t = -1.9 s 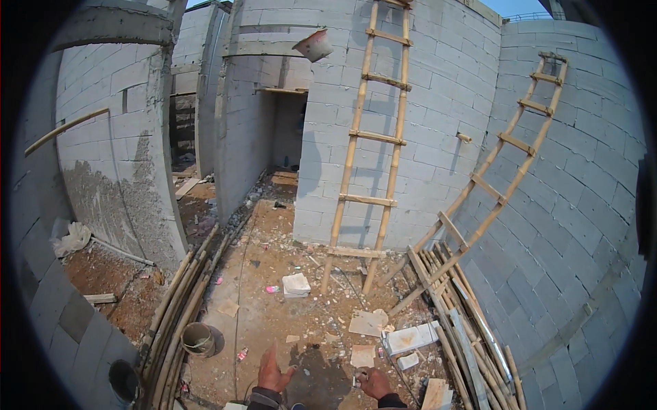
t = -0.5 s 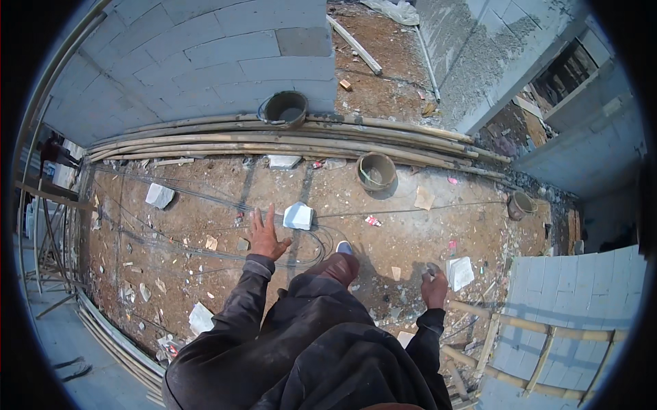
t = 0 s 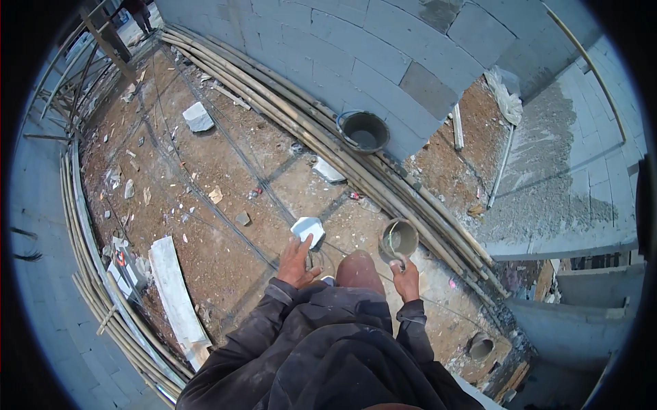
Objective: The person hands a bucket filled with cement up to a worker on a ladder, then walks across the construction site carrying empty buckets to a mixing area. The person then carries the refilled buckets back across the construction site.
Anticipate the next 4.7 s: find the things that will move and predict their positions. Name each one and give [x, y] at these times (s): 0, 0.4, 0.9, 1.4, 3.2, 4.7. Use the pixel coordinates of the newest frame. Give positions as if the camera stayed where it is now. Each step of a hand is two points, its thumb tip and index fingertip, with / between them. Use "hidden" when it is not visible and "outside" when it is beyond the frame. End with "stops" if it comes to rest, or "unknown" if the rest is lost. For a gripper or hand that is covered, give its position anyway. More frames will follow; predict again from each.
black bucket with blue handle: [364, 131] [364, 131] [366, 136] [362, 132] [143, 58] [211, 89]
left hand: [319, 269]/[310, 233] [281, 270]/[254, 265] [309, 272]/[280, 279] [283, 253]/[269, 265] [140, 57]/[147, 61] [203, 69]/[198, 76]
right hand: [394, 263]/[398, 253] [352, 170]/[361, 155] [338, 147]/[344, 141] [364, 115]/[365, 122] [135, 57]/[142, 59] [224, 196]/[225, 202]

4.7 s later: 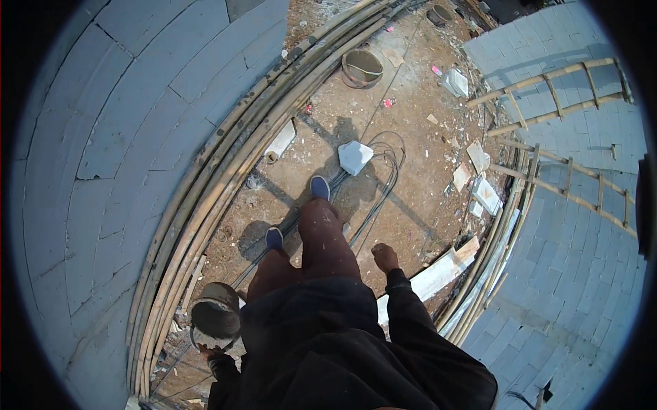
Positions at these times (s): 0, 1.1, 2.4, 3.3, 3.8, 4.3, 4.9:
black bucket with blue handle: [217, 316] [277, 300] [294, 371] outside outside outside outside
cement-stained bucket with thin wire handle: [361, 68] [373, 104] [171, 262] [151, 361] [147, 381] [143, 405] outside
left hand: [194, 339]/[203, 341] [280, 368]/[292, 364] [326, 395]/[324, 385] outside outside outside outside
right hand: [373, 247]/[375, 245] [381, 93]/[387, 92] [143, 274]/[150, 274] [135, 373]/[139, 373] [136, 391]/[139, 390] outside outside

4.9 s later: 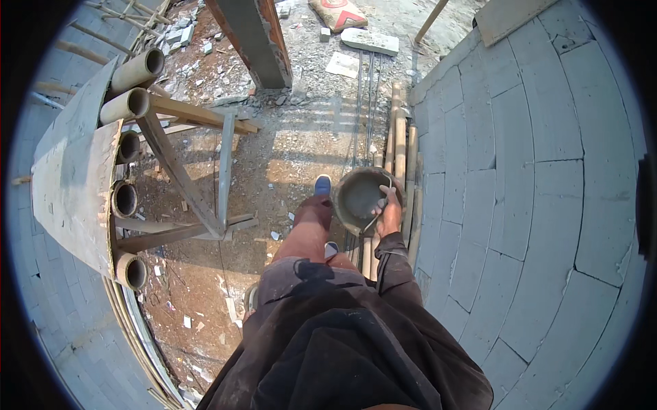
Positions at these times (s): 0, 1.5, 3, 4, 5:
black bucket with blue handle: [253, 299] [299, 64] outside [492, 0] [486, 21]
cement-stained bucket with thin wire handle: [366, 201] outside outside [472, 18] [476, 63]
left hand: [236, 283]/[242, 288] [290, 54]/[293, 61] outside outside [487, 16]/[485, 17]
right hand: [391, 185]/[381, 184] outside outside [481, 15]/[481, 16] [477, 52]/[478, 57]

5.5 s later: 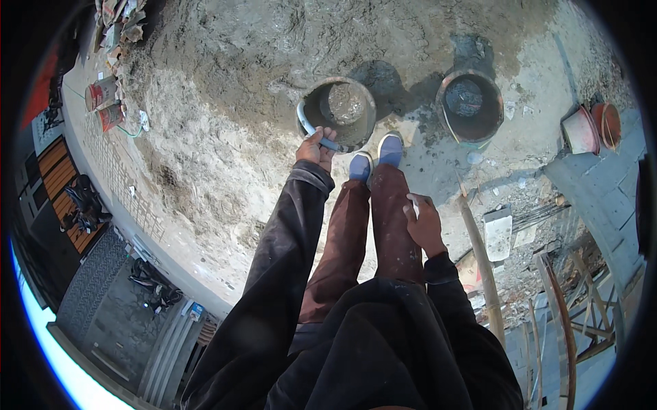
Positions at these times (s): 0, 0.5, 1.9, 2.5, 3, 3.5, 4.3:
black bucket with blue handle: [338, 113] [334, 67] stops
left hand: [319, 126]/[322, 124] [328, 117]/[318, 114] [200, 213]/[200, 210] [192, 216]/[191, 212] [178, 187]/[180, 187] [171, 178]/[173, 177] [171, 179]/[172, 178]
right hand: [409, 208]/[412, 195] [383, 207]/[388, 198] [341, 264]/[343, 262] [317, 290]/[320, 290] [298, 270]/[299, 266] [283, 276]/[284, 273] [285, 275]/[285, 272]

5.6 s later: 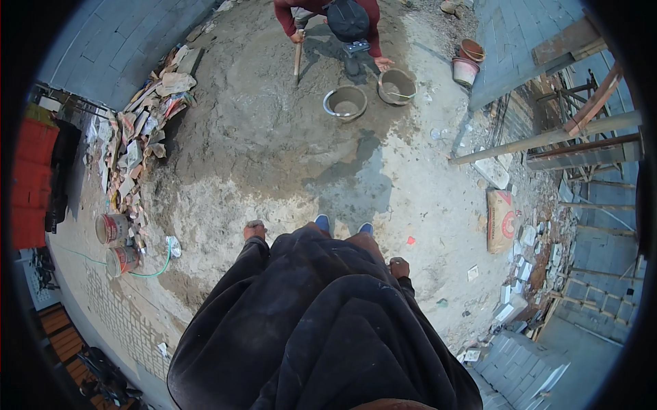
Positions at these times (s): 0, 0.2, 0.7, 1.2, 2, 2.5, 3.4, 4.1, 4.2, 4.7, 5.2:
left hand: [261, 221]/[261, 220] [259, 221]/[260, 220] [262, 217]/[261, 215] [346, 146]/[359, 154] [363, 172]/[345, 156] [379, 149]/[395, 137] [309, 140]/[317, 136] [325, 168]/[339, 177] [320, 169]/[334, 178] [265, 215]/[268, 218] [254, 217]/[254, 219]
right hand: [391, 258]/[390, 258] [392, 256]/[390, 255] [393, 250]/[391, 250] [392, 177]/[408, 156] [489, 190]/[465, 164] [417, 178]/[407, 171] [409, 199]/[414, 194] [391, 195]/[394, 190] [399, 200]/[402, 196] [429, 215]/[429, 215] [417, 148]/[417, 146]

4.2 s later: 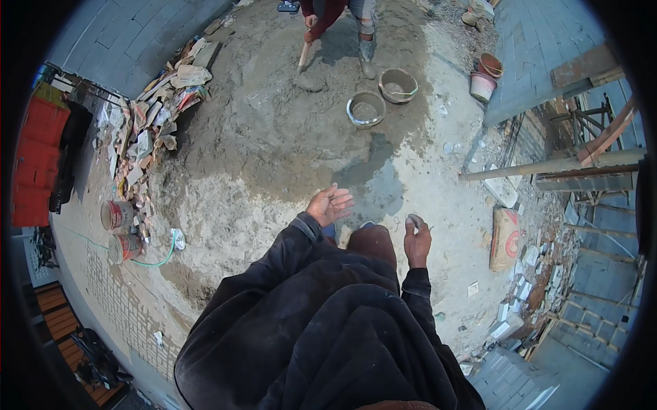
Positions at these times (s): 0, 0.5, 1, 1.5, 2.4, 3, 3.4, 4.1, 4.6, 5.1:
left hand: [333, 181]/[346, 190] [274, 219]/[276, 222] [262, 221]/[262, 223] [250, 171]/[253, 174] [252, 151]/[258, 154] [252, 146]/[253, 150] [255, 145]/[256, 150] [251, 143]/[252, 147] [257, 140]/[259, 146] [262, 141]/[264, 146]
right hand: [409, 218]/[411, 215] [436, 234]/[436, 233] [431, 166]/[431, 164] [397, 159]/[398, 158] [403, 151]/[404, 152] [397, 157]/[399, 157] [394, 166]/[396, 168] [392, 174]/[392, 176] [403, 178]/[402, 180] [411, 184]/[411, 186]

